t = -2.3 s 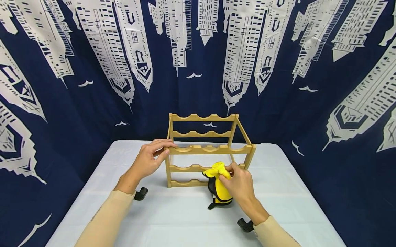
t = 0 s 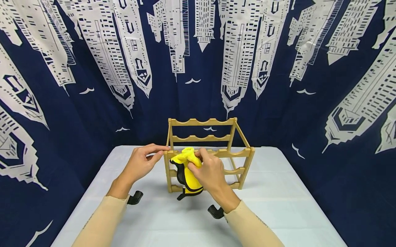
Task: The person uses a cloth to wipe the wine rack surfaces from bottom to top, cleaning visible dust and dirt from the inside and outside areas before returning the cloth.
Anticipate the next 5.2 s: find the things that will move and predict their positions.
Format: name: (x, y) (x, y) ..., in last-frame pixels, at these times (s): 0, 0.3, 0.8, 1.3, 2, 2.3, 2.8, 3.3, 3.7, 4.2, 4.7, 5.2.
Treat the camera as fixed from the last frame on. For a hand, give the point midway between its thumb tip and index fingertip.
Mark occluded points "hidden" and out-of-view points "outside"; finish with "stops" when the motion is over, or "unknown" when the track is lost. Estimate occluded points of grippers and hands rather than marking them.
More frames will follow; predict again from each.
yellow cloth with black trim: (188, 172) (199, 171) (225, 169) (246, 168) (213, 169) (195, 168) (176, 164) (184, 163) (194, 160) (215, 160) (240, 160) (261, 164)
right hand: (197, 160) (209, 159) (236, 157) (259, 157) (223, 156) (202, 154) (179, 151) (191, 151) (201, 148) (222, 147) (249, 147) (275, 149)

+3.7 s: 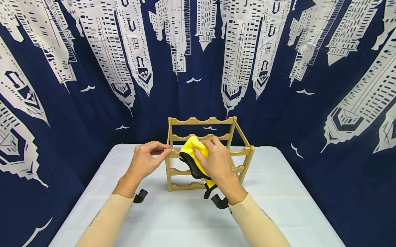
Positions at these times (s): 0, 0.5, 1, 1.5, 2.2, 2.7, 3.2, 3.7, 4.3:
yellow cloth with black trim: (195, 158) (216, 159) (240, 159) (261, 163) (247, 172) (243, 184) (243, 194) (243, 194) (255, 193)
right hand: (201, 146) (223, 146) (249, 146) (275, 148) (256, 160) (250, 173) (245, 183) (246, 181) (259, 173)

